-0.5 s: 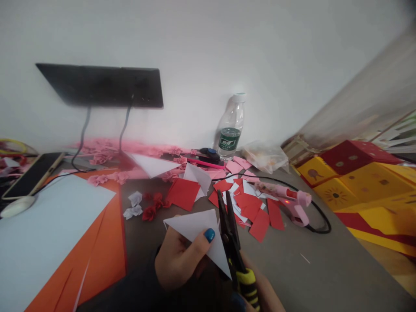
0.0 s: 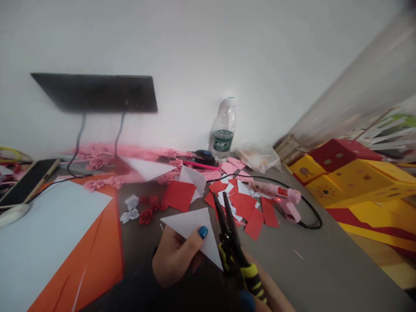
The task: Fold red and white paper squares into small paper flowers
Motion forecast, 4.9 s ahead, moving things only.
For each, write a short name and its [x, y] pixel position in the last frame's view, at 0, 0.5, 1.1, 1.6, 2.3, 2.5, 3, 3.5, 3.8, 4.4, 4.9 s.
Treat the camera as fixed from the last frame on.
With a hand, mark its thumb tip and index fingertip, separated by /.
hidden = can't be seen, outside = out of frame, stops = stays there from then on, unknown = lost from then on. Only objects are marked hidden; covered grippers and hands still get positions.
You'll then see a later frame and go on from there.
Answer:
white paper square: [193, 225] [194, 226] [194, 226] [194, 227] [194, 227] [193, 215] [191, 206] [189, 201] [187, 189] [192, 190] [190, 199]
yellow and black scissors: hidden [227, 268] [226, 267] [229, 263] [235, 257] [257, 225] [247, 207] [254, 209] stops
left hand: [212, 225]/[202, 245] [210, 225]/[204, 248] [211, 227]/[204, 252] [209, 227]/[202, 240] [208, 227]/[202, 245] [207, 213]/[200, 246] [207, 207]/[205, 230] [207, 206]/[203, 217] [178, 188]/[187, 198] [183, 188]/[188, 196] [187, 194]/[189, 192]

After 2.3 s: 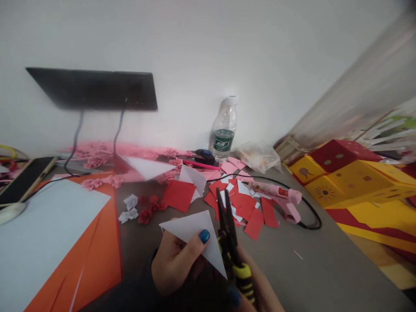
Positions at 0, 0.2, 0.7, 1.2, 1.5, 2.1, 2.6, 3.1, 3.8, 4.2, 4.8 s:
white paper square: [194, 228] [193, 216] [192, 206] [189, 201] [188, 189] [192, 189] [190, 199] [190, 197] [197, 200] [196, 213] [197, 210]
yellow and black scissors: [235, 258] [258, 226] [247, 207] [253, 209] stops
left hand: [208, 228]/[203, 246] [208, 214]/[201, 247] [208, 207]/[205, 231] [207, 206]/[204, 217] [178, 188]/[187, 198] [183, 188]/[188, 196] [187, 194]/[189, 192] [181, 189]/[188, 189] [182, 195]/[187, 196] [197, 203]/[195, 208] [198, 204]/[193, 207]
right hand: [219, 288]/[210, 247] [253, 237]/[245, 215] [244, 219]/[250, 201] [232, 212]/[221, 203] [196, 191]/[201, 195] [203, 188]/[197, 188] [195, 198]/[198, 192] [193, 198]/[198, 197] [210, 190]/[207, 201] [199, 201]/[203, 208] [201, 200]/[195, 189]

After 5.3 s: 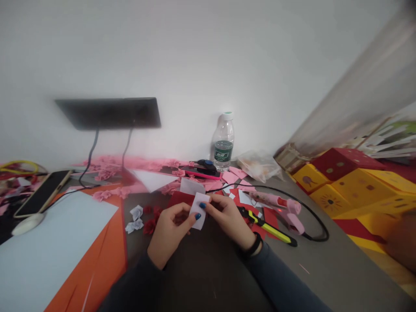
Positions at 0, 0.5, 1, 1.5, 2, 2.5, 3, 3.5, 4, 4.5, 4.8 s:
white paper square: [199, 211] [195, 221] [195, 216] [194, 218] [196, 225] [196, 228] [201, 223] [197, 220] [193, 209] [197, 208] [198, 207]
left hand: [199, 212]/[197, 218] [194, 212]/[197, 215] [195, 210]/[195, 211] [197, 212]/[191, 217] [192, 206]/[188, 222] [193, 207]/[195, 222] [212, 229]/[205, 225] [202, 220]/[203, 223] [184, 195]/[196, 205] [192, 207]/[194, 205] [190, 205]/[194, 205]
right hand: [199, 203]/[200, 211] [194, 209]/[192, 218] [195, 206]/[201, 215] [197, 206]/[202, 216] [197, 207]/[205, 219] [199, 209]/[208, 220] [203, 203]/[213, 215] [212, 200]/[200, 198] [204, 201]/[206, 206] [206, 196]/[205, 202] [208, 195]/[208, 200]

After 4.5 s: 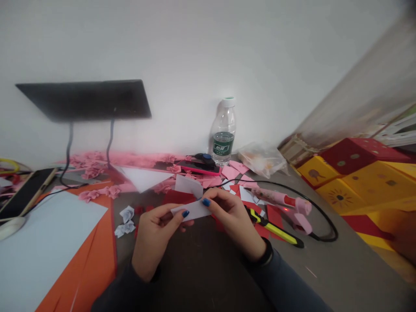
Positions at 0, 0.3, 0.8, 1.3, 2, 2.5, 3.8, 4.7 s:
white paper square: [193, 211] [194, 210] [193, 211] [196, 211] [192, 231] [189, 225] [186, 217] [187, 218]
left hand: [187, 210]/[189, 206] [184, 207]/[190, 206] [182, 205]/[190, 207] [187, 209]/[193, 210] [192, 218]/[190, 232] [189, 213]/[189, 231] [179, 208]/[179, 225] [182, 211]/[183, 228]
right hand: [203, 198]/[202, 204] [205, 197]/[206, 201] [203, 197]/[204, 201] [203, 197]/[204, 200] [193, 210]/[194, 216] [195, 209]/[197, 238] [177, 242]/[189, 247] [175, 247]/[186, 252]

